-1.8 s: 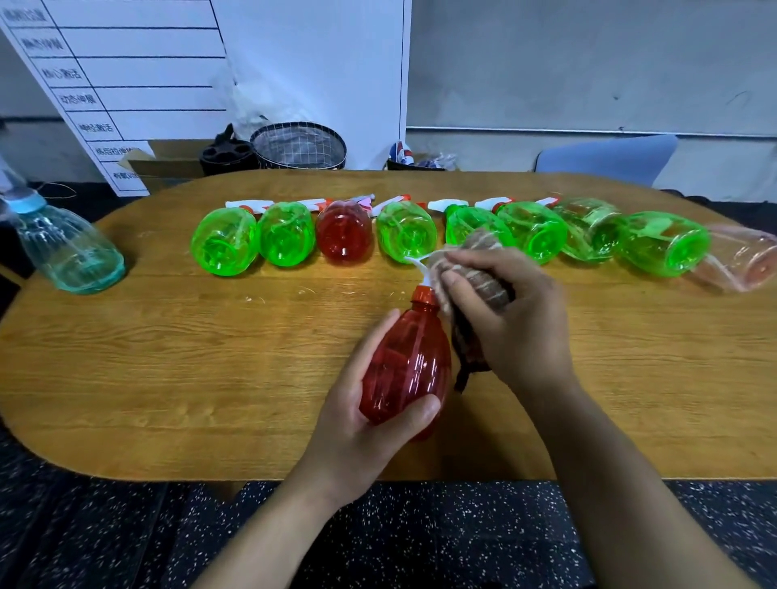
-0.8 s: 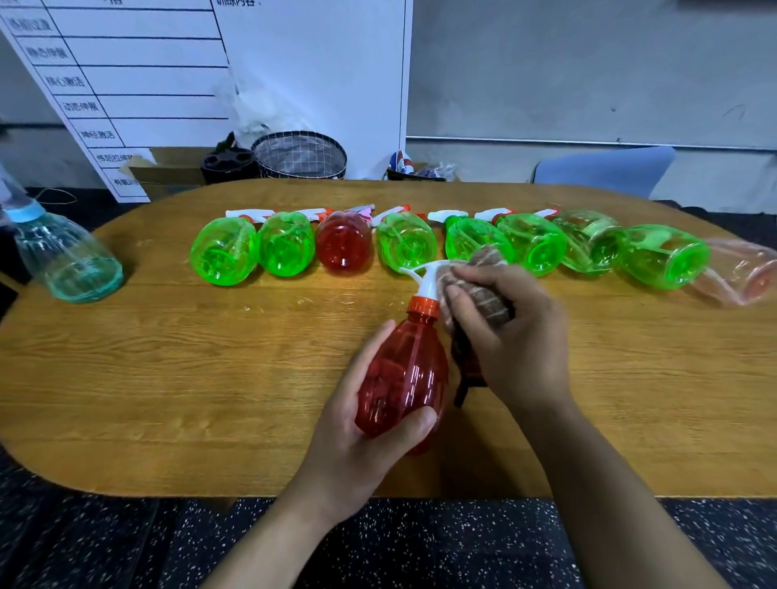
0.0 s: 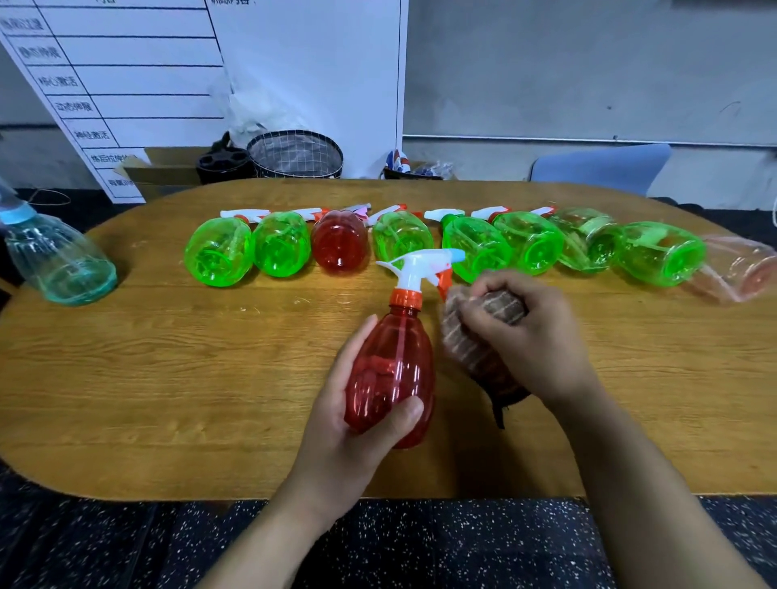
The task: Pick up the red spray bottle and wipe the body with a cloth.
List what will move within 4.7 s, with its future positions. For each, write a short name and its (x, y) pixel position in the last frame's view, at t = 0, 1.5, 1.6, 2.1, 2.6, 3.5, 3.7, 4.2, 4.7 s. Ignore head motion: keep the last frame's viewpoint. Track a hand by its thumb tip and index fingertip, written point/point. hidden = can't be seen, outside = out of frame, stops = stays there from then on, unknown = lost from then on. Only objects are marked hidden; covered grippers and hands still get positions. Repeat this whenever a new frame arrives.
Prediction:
red spray bottle: (392, 367) (367, 329) (371, 328) (341, 326) (321, 340) (334, 321) (327, 316) (350, 315) (300, 303)
brown checked cloth: (482, 340) (442, 352) (446, 355) (422, 358) (375, 327) (398, 331) (366, 353) (416, 355) (377, 366)
left hand: (425, 414)/(384, 322) (409, 403)/(332, 287) (420, 422)/(335, 282) (375, 374)/(309, 274) (367, 365)/(324, 274) (364, 362)/(311, 271) (334, 349)/(306, 268) (373, 370)/(331, 271) (340, 368)/(271, 277)
right hand: (462, 304)/(472, 300) (421, 313)/(412, 299) (428, 297)/(421, 289) (408, 303)/(403, 291) (358, 322)/(355, 297) (378, 326)/(374, 308) (354, 356)/(347, 339) (416, 295)/(411, 291) (362, 312)/(354, 311)

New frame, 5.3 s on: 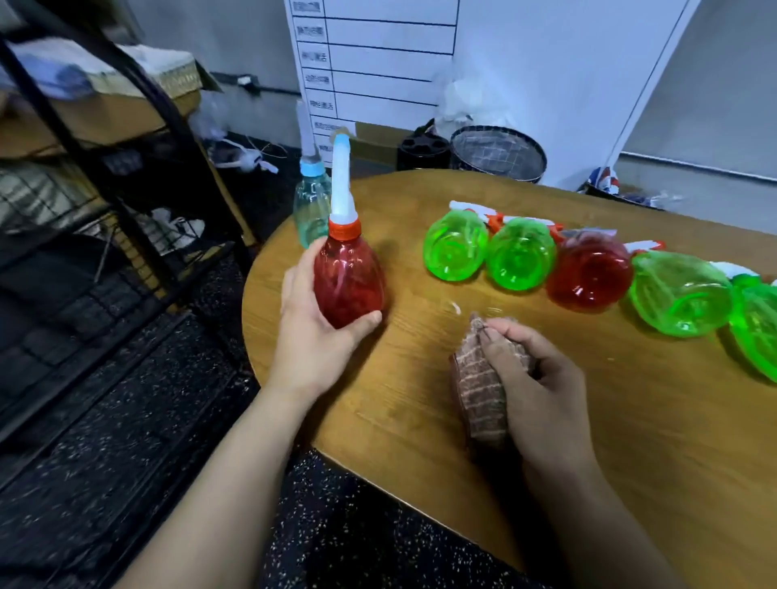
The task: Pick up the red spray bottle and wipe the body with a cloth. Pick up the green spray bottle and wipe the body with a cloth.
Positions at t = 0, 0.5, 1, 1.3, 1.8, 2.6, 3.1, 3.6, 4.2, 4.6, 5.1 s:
red spray bottle: (348, 270) (335, 256) stops
green spray bottle: (456, 243) (456, 243) (456, 243) (473, 242) (481, 212) hidden hidden hidden outside outside outside
brown checked cloth: (483, 386) (493, 377) (594, 385) (668, 402) (731, 433) hidden hidden hidden outside outside outside
left hand: (380, 319)/(328, 242) (366, 292)/(290, 224) (478, 295)/(442, 200) (493, 284)/(474, 199) (514, 244)/(451, 187) unknown
right hand: (490, 335)/(484, 328) (501, 329)/(495, 317) (611, 337)/(603, 327) (688, 353)/(674, 347) (735, 390)/(729, 366) unknown

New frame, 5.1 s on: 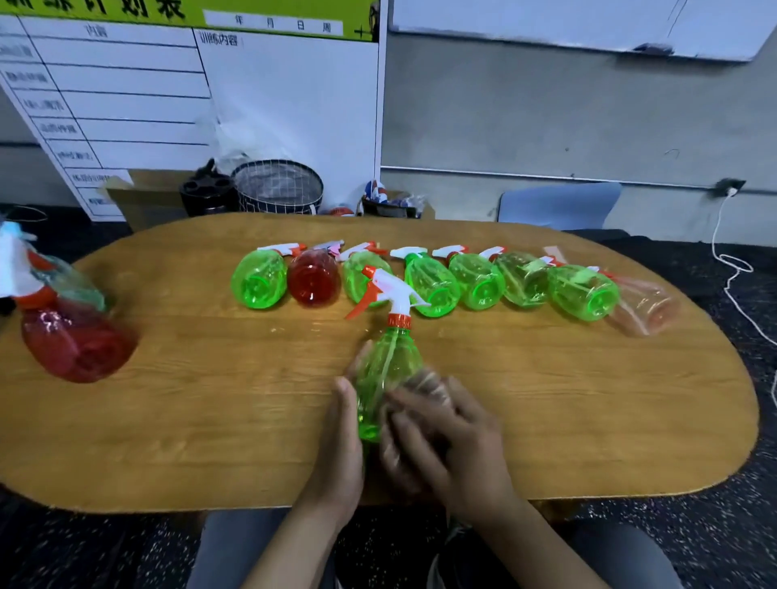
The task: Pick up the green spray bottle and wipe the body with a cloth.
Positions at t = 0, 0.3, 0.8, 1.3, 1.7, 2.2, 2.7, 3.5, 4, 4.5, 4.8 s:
green spray bottle: (388, 374) (389, 378) (391, 374) (397, 379) (396, 399) (394, 387) (393, 373) (391, 386) (384, 374) (393, 372) (383, 384)
brown checked cloth: (412, 419) (456, 352) (398, 407) (402, 423) (423, 366) (421, 355) (422, 395) (415, 358) (398, 385) (394, 414) (413, 370)
left hand: (352, 365)/(374, 342) (373, 383)/(364, 339) (364, 379)/(373, 345) (359, 384)/(372, 349) (371, 386)/(381, 355) (367, 373)/(374, 351) (362, 367)/(375, 347) (370, 376)/(380, 346) (356, 370)/(383, 350) (355, 364)/(375, 345) (359, 371)/(377, 350)
right hand: (406, 413)/(394, 384) (443, 349)/(461, 321) (385, 435)/(375, 396) (384, 444)/(370, 410) (406, 368)/(403, 339) (406, 347)/(397, 325) (412, 395)/(403, 367) (406, 336)/(398, 323) (385, 387)/(381, 364) (380, 422)/(370, 401) (398, 339)/(393, 327)

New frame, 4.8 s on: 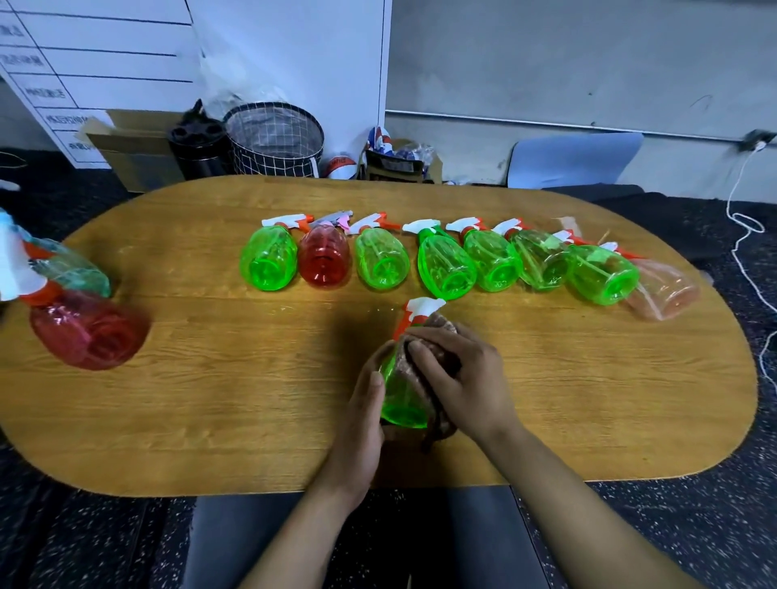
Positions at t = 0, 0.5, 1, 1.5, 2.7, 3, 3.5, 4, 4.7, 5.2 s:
brown checked cloth: (432, 370) (446, 396) (442, 378) (405, 404) (420, 393) (448, 383) (434, 390) (435, 376) (429, 373) (455, 420)
left hand: (378, 370)/(394, 343) (394, 366)/(388, 344) (378, 374)/(388, 347) (367, 363)/(383, 341) (380, 363)/(392, 347) (410, 369)/(397, 342) (390, 372)/(401, 347) (389, 372)/(401, 344) (413, 381)/(402, 344) (418, 384)/(401, 348)
right hand: (418, 340)/(411, 325) (449, 362)/(439, 353) (449, 348)/(436, 342) (391, 422)/(377, 399) (404, 396)/(393, 372) (437, 366)/(428, 346) (420, 380)/(411, 356) (427, 346)/(422, 324) (419, 351)/(421, 322) (444, 408)/(443, 377)

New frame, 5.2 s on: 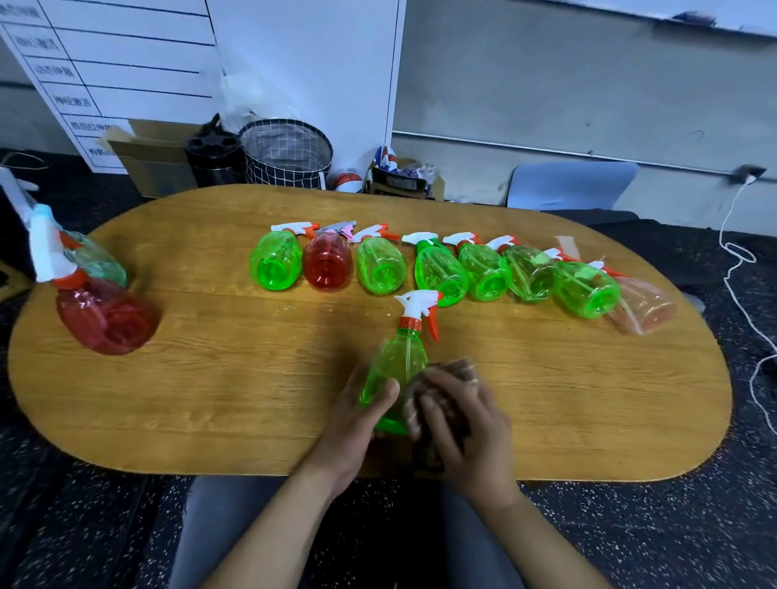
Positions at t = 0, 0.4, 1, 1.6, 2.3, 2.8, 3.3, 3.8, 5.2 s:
green spray bottle: (396, 372) (405, 380) (396, 380) (393, 389) (378, 387) (382, 393) stops
brown checked cloth: (439, 409) (446, 360) (429, 375) (424, 368) (436, 401) (425, 388) (383, 434) (387, 389) (413, 359)
left hand: (406, 375)/(394, 345) (388, 376)/(393, 345) (382, 366)/(382, 347) (375, 370)/(384, 349) (381, 385)/(371, 355) (354, 382)/(373, 358) (353, 375)/(372, 353) (364, 380)/(382, 361) (369, 387)/(371, 350)
right hand: (430, 398)/(430, 369) (434, 353)/(432, 328) (409, 386)/(399, 361) (409, 372)/(398, 350) (433, 381)/(433, 371) (415, 368)/(410, 353) (369, 454)/(356, 434) (371, 413)/(363, 394) (403, 345)/(394, 333)

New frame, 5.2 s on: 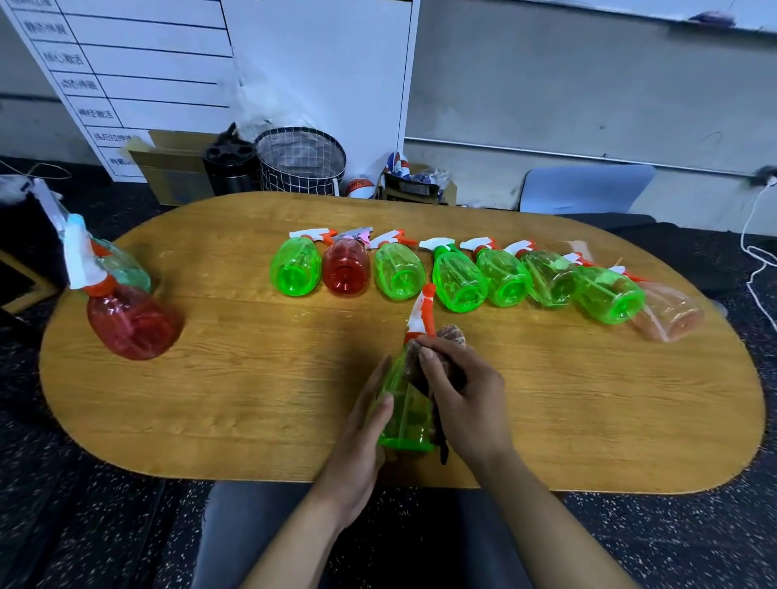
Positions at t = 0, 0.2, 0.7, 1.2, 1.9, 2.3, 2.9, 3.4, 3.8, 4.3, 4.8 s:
brown checked cloth: (437, 367) (427, 373) (450, 361) (440, 370) (460, 410) (448, 425) (434, 371) (445, 357) (421, 432) (427, 408) (455, 417)
left hand: (393, 395)/(394, 357) (379, 392)/(391, 362) (382, 386)/(390, 353) (381, 388)/(392, 360) (387, 385)/(387, 354) (397, 397)/(388, 358) (385, 396)/(394, 367) (383, 391)/(394, 361) (382, 388)/(397, 361) (382, 384)/(395, 361) (378, 392)/(395, 368)
right hand: (427, 352)/(418, 339) (406, 388)/(401, 368) (437, 359)/(428, 336) (425, 382)/(414, 356) (450, 392)/(439, 377) (451, 389)/(446, 378) (418, 385)/(406, 372) (429, 353)/(417, 340) (408, 456)/(390, 433) (411, 429)/(396, 407) (448, 400)/(439, 385)

